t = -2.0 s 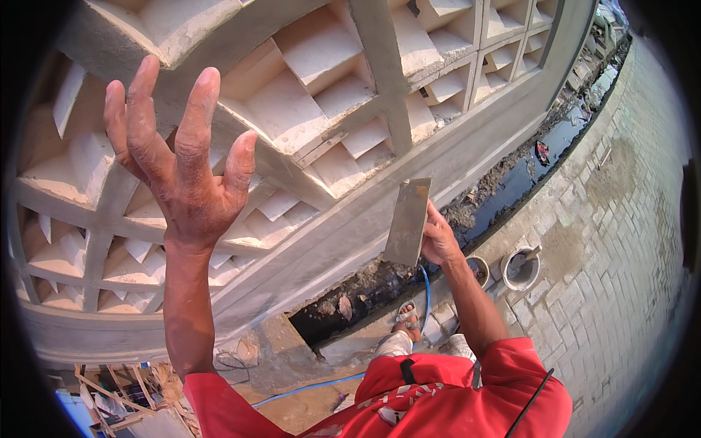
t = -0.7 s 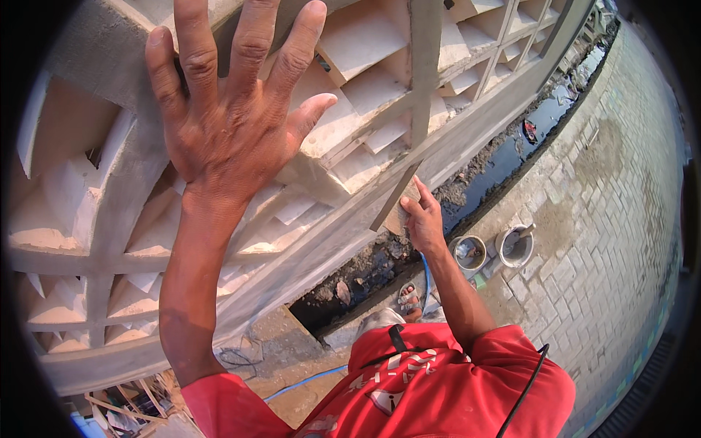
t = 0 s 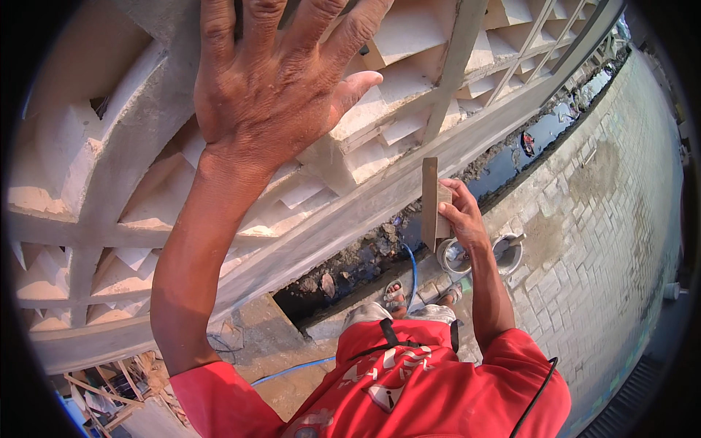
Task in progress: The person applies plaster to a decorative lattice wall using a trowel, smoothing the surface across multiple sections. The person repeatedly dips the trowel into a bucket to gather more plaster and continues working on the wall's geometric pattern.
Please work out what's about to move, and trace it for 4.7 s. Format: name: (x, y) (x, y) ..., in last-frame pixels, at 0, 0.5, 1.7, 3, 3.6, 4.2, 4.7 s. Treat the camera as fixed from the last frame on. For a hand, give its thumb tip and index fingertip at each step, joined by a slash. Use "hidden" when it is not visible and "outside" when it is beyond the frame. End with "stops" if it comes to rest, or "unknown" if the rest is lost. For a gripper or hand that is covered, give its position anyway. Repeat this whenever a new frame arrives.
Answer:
rectangular metal plastering trowel with wooden grip: (433, 206) (445, 174) (426, 196) (392, 182) (400, 181) (393, 194) (379, 211)
left hand: (343, 59)/outside (374, 66)/outside (336, 47)/outside (357, 45)/outside (346, 45)/outside unknown
right hand: (438, 203)/(435, 181) (450, 167)/(444, 150) (439, 189)/(435, 179) (404, 179)/(409, 163) (411, 179)/(413, 163) (405, 188)/(409, 171) (390, 203)/(391, 185)

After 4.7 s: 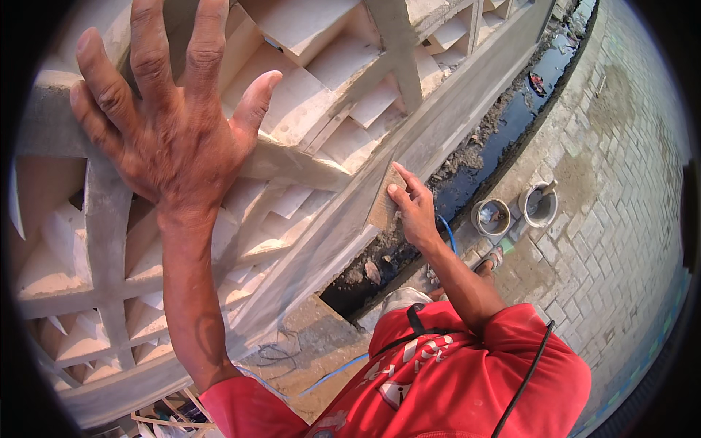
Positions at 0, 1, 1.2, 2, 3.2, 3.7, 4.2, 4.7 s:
rectangular metal plastering trowel with wooden grip: (382, 197) (373, 175) (409, 161) (355, 188) (431, 150) (426, 151) (421, 155) (420, 184)
left hand: (278, 73)/outside (285, 64)/outside (282, 74)/outside (227, 59)/(186, 4) unknown
right hand: (390, 186)/(390, 166) (389, 164)/(388, 146) (417, 151)/(416, 132) (372, 178)/(374, 159) (428, 134)/(420, 126) (429, 134)/(418, 128) (424, 138)/(414, 135) (428, 172)/(418, 160)

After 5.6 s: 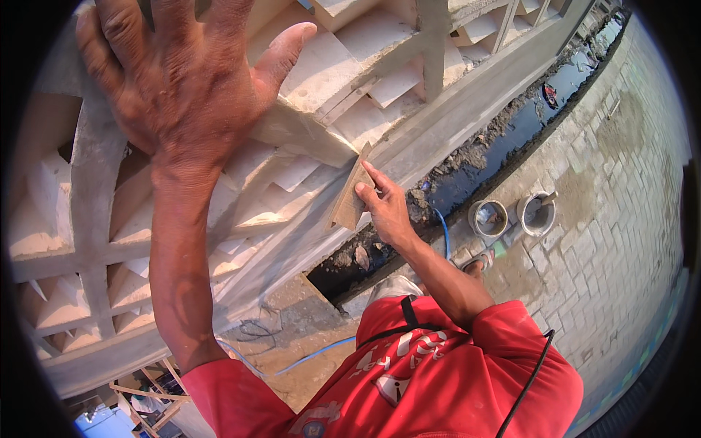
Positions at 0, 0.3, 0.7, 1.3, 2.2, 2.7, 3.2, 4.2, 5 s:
rectangular metal plastering trowel with wooden grip: (352, 192) (389, 174) (342, 210) (377, 180) (370, 185) (319, 211) (352, 173) (437, 143) (426, 149)
left hand: (260, 10)/outside (255, 9)/outside (249, 6)/outside (280, 20)/outside unknown
right hand: (359, 187)/(364, 165) (396, 166)/(399, 147) (355, 200)/(358, 179) (384, 174)/(385, 156) (379, 178)/(382, 159) (332, 207)/(335, 187) (372, 167)/(375, 148) (444, 129)/(432, 124) (433, 131)/(422, 129)

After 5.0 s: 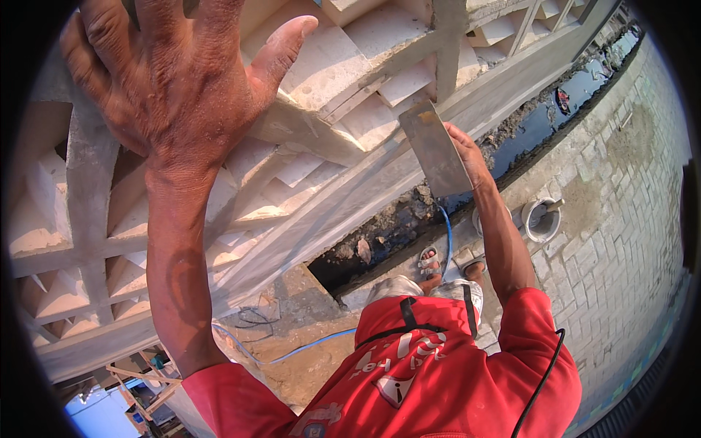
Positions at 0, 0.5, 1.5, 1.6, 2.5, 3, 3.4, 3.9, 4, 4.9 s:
rectangular metal plastering trowel with wooden grip: (435, 149) (451, 164) (416, 167) (430, 144) (421, 159) (320, 208) (385, 246) (509, 267) (514, 272) (449, 204)
left hand: outside (248, 3)/outside (311, 25)/outside (291, 11)/outside (229, 5)/outside outside (307, 24)/outside (402, 285)/(391, 277) (408, 303)/(399, 298) (433, 290)/(427, 285)
right hand: (444, 132)/(432, 128) (462, 156)/(451, 137) (423, 160)/(427, 137) (436, 140)/(440, 119) (431, 156)/(435, 133) (328, 208)/(334, 185) (392, 244)/(389, 221) (510, 260)/(511, 246) (515, 264)/(517, 251) (458, 197)/(452, 182)

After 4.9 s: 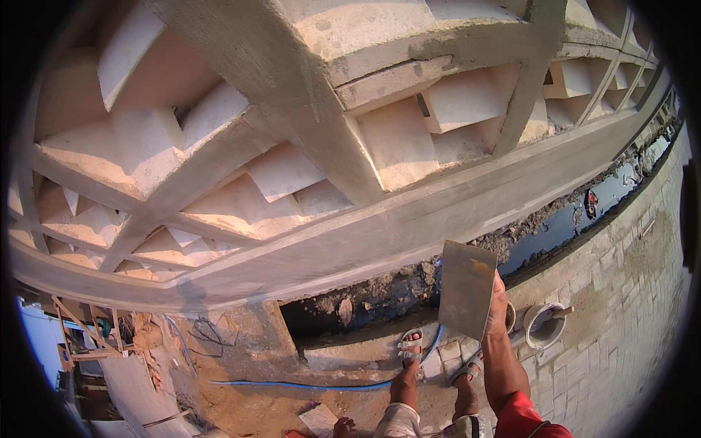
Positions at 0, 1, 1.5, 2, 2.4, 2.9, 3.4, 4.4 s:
rectangular metal plastering trowel with wooden grip: (467, 290) (419, 230) (419, 230) (419, 231) (427, 232) (435, 228) (418, 229) (337, 286)
left hand: (408, 377)/(403, 370) outside outside outside (356, 437)/outside outside/(357, 437) outside/(354, 437) (342, 435)/(341, 431)
right hand: (481, 284)/(478, 264) (440, 218)/(434, 204) (446, 220)/(445, 203) (438, 227)/(444, 210) (453, 226)/(456, 209) (454, 224)/(459, 207) (451, 215)/(450, 196) (351, 281)/(357, 258)

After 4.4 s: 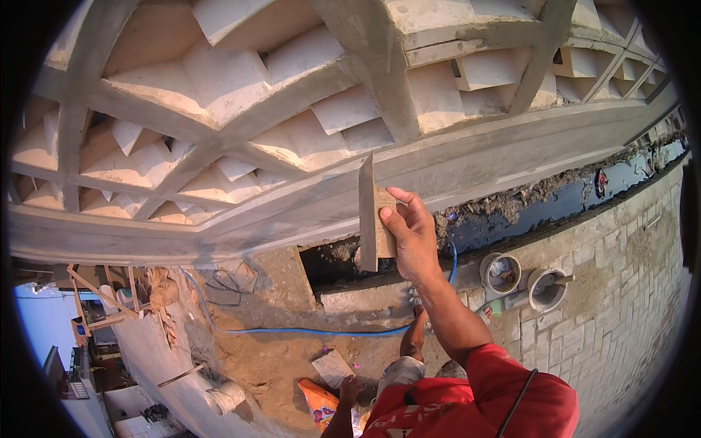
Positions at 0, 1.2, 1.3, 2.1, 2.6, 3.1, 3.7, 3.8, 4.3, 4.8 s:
rectangular metal plastering trowel with wooden grip: (371, 215) (505, 296) (500, 287) (539, 308) (532, 296) (529, 296) (538, 304) (541, 303) (528, 294) (434, 200)
left hand: (356, 379)/(355, 375) (425, 346)/(421, 340) (423, 345)/(418, 338) (413, 332)/(406, 329) (415, 321)/(411, 317) (417, 318)/(413, 314) (418, 316)/(415, 311) (418, 319)/(415, 314) (432, 301)/(434, 290) (376, 2)/outside
right hand: (384, 209)/(388, 192) (512, 293)/(512, 293) (506, 284)/(506, 285) (547, 310)/(545, 307) (540, 296)/(537, 295) (537, 297)/(534, 296) (543, 309)/(541, 306) (546, 310)/(543, 305) (543, 299)/(529, 274) (446, 209)/(450, 172)

